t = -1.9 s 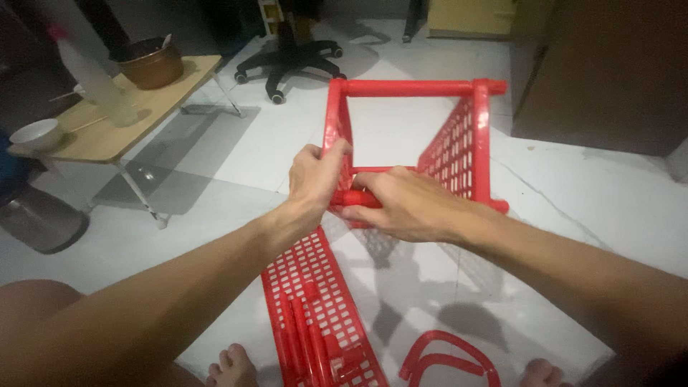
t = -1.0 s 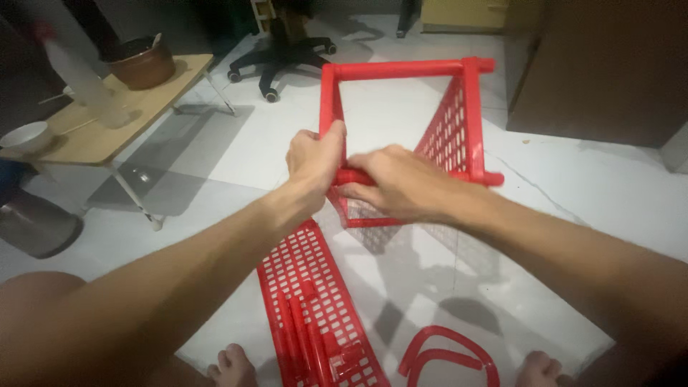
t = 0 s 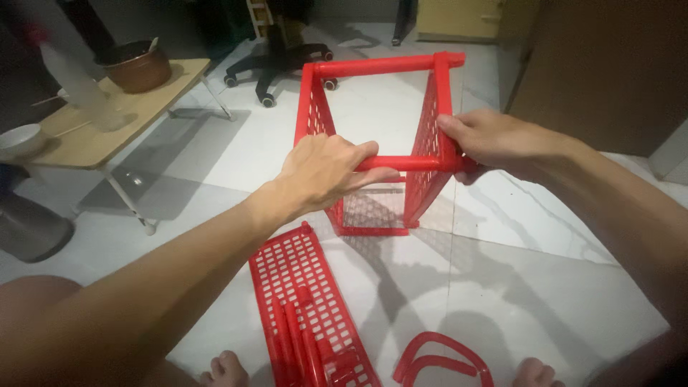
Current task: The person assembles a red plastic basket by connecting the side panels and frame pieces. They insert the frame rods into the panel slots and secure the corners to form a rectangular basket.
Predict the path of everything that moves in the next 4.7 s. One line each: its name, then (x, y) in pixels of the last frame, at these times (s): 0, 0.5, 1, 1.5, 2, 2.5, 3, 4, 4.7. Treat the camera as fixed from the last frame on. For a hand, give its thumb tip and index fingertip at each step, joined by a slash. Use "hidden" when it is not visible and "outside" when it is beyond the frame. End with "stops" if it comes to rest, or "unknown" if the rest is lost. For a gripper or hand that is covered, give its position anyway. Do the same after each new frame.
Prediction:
red plastic basket frame with two mesh panels: (376, 142) (371, 142) (352, 141) (340, 182) (349, 204) (371, 153) (394, 157) (353, 188) (347, 176)
left hand: (395, 179)/(360, 165) (397, 176)/(356, 172) (387, 187)/(354, 189) (272, 119)/(256, 132) (294, 184)/(286, 181) (315, 189)/(301, 169) (324, 198)/(314, 174) (320, 75)/(311, 66) (397, 131)/(392, 104)
right hand: (438, 115)/(439, 153) (438, 110)/(443, 153) (412, 122)/(419, 153) (396, 175)/(406, 187) (443, 187)/(439, 186) (435, 140)/(424, 142) (447, 143)/(454, 137) (411, 187)/(424, 188) (408, 144)/(414, 106)

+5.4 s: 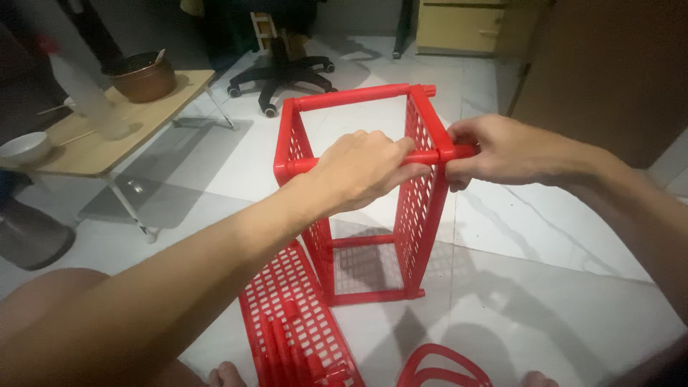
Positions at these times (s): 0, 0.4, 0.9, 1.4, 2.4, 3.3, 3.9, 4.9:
red plastic basket frame with two mesh panels: (365, 193) (364, 192) (361, 193) (356, 192) (348, 187) (356, 186) (366, 197) (356, 213)
left hand: (425, 172)/(397, 162) (418, 173)/(392, 159) (397, 173)/(382, 166) (397, 168)/(388, 156) (358, 160)/(345, 156) (368, 160)/(355, 155) (418, 165)/(384, 195) (392, 165)/(380, 162)
right hand: (443, 170)/(444, 164) (434, 173)/(438, 174) (424, 177)/(435, 178) (418, 175)/(433, 172) (409, 166)/(428, 161) (405, 171)/(424, 171) (424, 103)/(423, 119) (403, 181)/(419, 165)

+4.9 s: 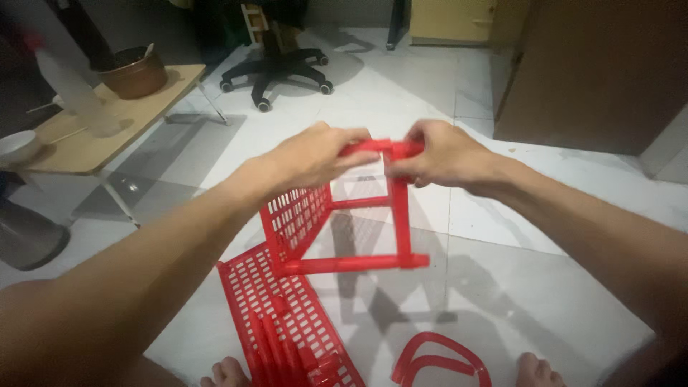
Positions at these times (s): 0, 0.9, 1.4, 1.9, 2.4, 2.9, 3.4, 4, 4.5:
red plastic basket frame with two mesh panels: (342, 204) (335, 227) (330, 230) (330, 228) (349, 213) (381, 209) (384, 214) (382, 199) (379, 191)
left hand: (375, 156)/(365, 152) (375, 202)/(354, 195) (356, 204)/(335, 206) (356, 208)/(340, 207) (341, 189)/(336, 160) (335, 209)/(323, 201) outside/(230, 371) (263, 351)/(255, 334) (328, 366)/(339, 350)
right hand: (387, 171)/(403, 155) (380, 203)/(395, 207) (378, 208)/(394, 220) (375, 212)/(394, 220) (397, 176)/(407, 184) (397, 186)/(391, 149) (374, 213)/(371, 201) (368, 175)/(373, 188) (370, 169)/(376, 170)

